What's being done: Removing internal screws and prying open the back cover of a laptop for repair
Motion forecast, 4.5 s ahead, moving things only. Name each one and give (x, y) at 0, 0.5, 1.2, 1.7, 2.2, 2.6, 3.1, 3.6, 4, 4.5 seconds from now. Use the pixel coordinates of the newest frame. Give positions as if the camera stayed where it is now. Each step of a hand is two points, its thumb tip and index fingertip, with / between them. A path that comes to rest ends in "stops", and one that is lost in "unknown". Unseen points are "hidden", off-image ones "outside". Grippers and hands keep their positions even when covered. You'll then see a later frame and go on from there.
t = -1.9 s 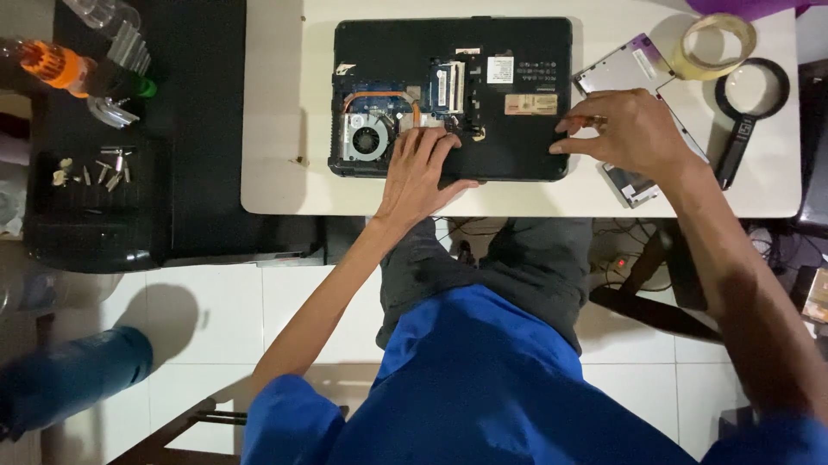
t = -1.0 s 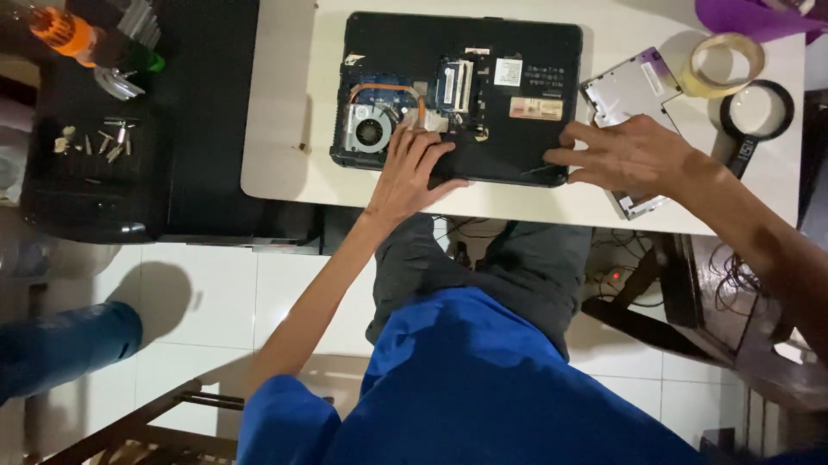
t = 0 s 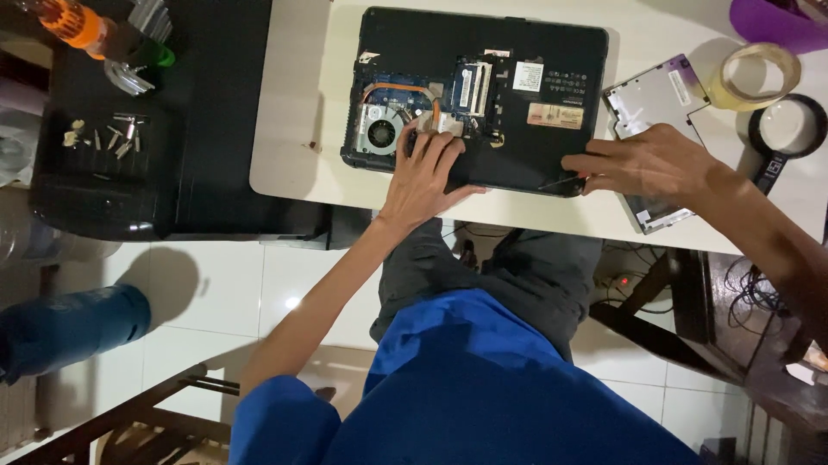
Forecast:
small orange-handled screwdriver: (578, 176) (577, 177) (519, 149) (515, 146) (514, 144) (524, 137) (561, 172) (568, 168) (531, 165) (491, 161)
left hand: (486, 189)/(460, 148) (489, 189)/(457, 146) (491, 188)/(460, 147) (445, 178)/(433, 155) (427, 175)/(417, 172) (327, 167)/(328, 152) (414, 176)/(402, 137) (392, 165)/(372, 135) (395, 158)/(364, 109) (395, 153)/(366, 100)
right hand: (585, 186)/(565, 155) (586, 185)/(564, 154) (513, 154)/(499, 146) (514, 150)/(495, 143) (514, 148)/(498, 142) (517, 147)/(511, 136) (538, 200)/(556, 157) (549, 190)/(563, 156) (506, 190)/(531, 151) (477, 188)/(499, 146)

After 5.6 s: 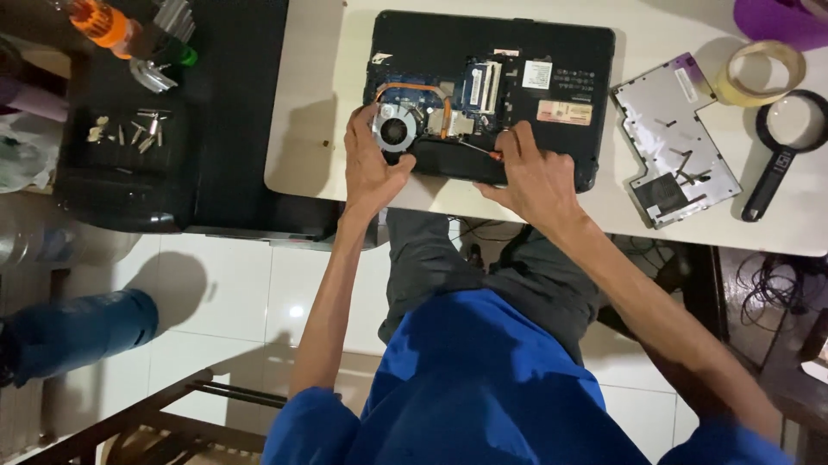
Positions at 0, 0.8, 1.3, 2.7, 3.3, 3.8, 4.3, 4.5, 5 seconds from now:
small orange-handled screwdriver: (493, 155) (439, 154) (436, 152) (611, 147) (601, 129) (596, 131) (543, 176) (512, 169) (511, 168)
left hand: (404, 157)/(376, 105) (402, 159)/(375, 105) (403, 157)/(376, 104) (514, 192)/(526, 149) (493, 184)/(521, 146) (516, 186)/(520, 146) (485, 177)/(493, 144) (476, 174)/(478, 144) (480, 173)/(485, 138)
right hand: (486, 184)/(505, 147) (445, 173)/(444, 144) (444, 175)/(442, 142) (577, 158)/(609, 144) (563, 155)/(609, 145) (561, 160)/(606, 142) (522, 191)/(529, 161) (503, 185)/(507, 150) (504, 184)/(505, 149)

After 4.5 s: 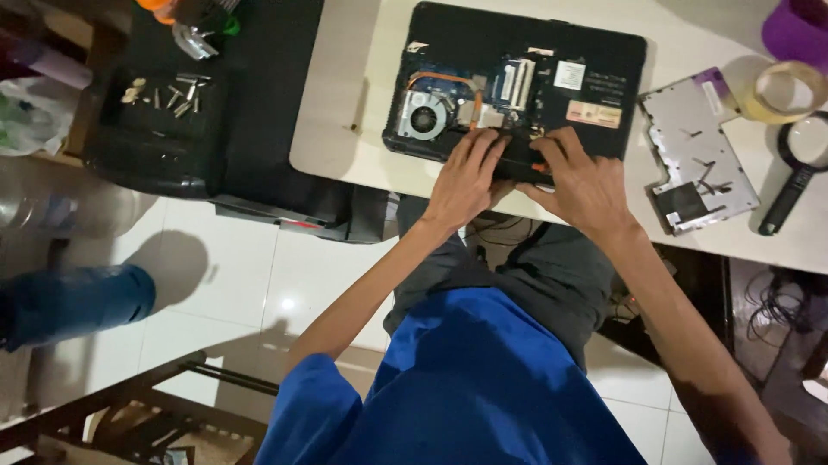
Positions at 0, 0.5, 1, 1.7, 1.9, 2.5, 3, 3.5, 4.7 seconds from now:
small orange-handled screwdriver: (537, 167) (536, 166) (581, 183) (577, 181) (585, 187) (577, 179) (497, 181) (466, 159) (629, 183)
left hand: (500, 169)/(507, 139) (504, 169)/(514, 134) (473, 174)/(458, 135) (490, 175)/(494, 134) (478, 172)/(478, 132) (466, 167)/(469, 131) (439, 145)/(405, 104) (432, 149)/(390, 96) (498, 170)/(484, 126)
right hand: (527, 182)/(535, 147) (526, 182)/(532, 147) (555, 187)/(587, 159) (557, 190)/(581, 158) (570, 192)/(583, 159) (561, 193)/(583, 159) (477, 186)/(494, 148) (457, 163)/(475, 138) (587, 188)/(622, 155)

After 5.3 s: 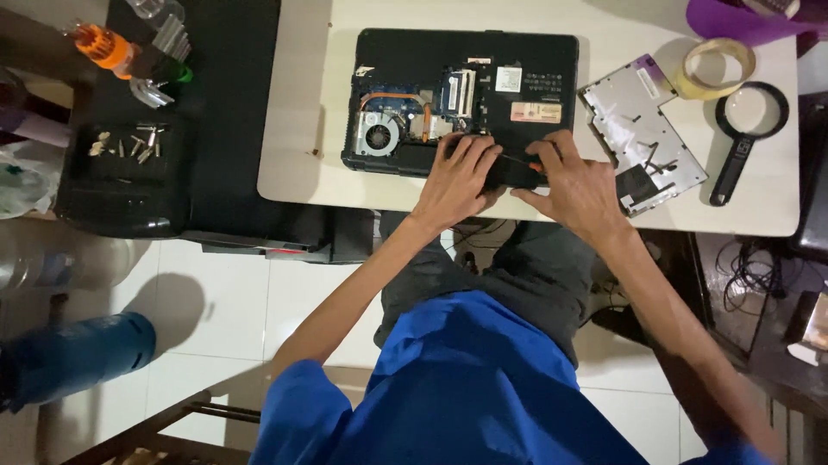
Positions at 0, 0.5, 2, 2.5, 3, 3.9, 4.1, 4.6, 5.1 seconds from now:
small orange-handled screwdriver: (534, 165) (528, 162) (534, 173) (478, 161) (460, 155) (604, 153) (602, 160) (582, 139) (582, 140)
left hand: (483, 186)/(499, 148) (497, 189)/(496, 147) (479, 184)/(489, 146) (432, 182)/(430, 143) (441, 184)/(427, 139) (506, 182)/(521, 148) (509, 185)/(520, 148) stops
right hand: (517, 189)/(531, 151) (516, 195)/(530, 153) (520, 187)/(529, 154) (469, 185)/(474, 149) (449, 179)/(465, 146) (610, 145)/(591, 141) (587, 158)/(585, 153) (543, 149)/(578, 154) (524, 151)/(576, 137)

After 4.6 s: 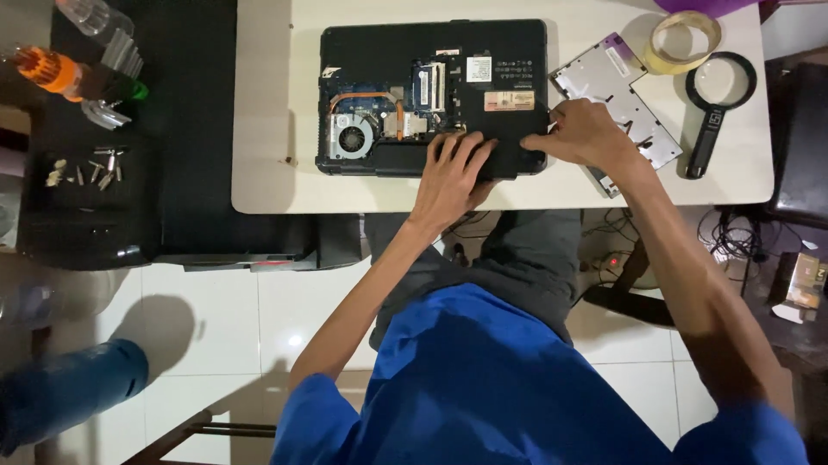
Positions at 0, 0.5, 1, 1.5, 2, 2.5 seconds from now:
left hand: (494, 175)/(494, 143) (494, 180)/(493, 145) (502, 175)/(493, 141) (490, 174)/(498, 143) (495, 176)/(494, 145) (453, 179)/(443, 139)
right hand: (519, 139)/(554, 141) (501, 144)/(550, 124) (528, 142)/(551, 126) (521, 138)/(545, 134) (510, 146)/(547, 134) (513, 179)/(527, 142)

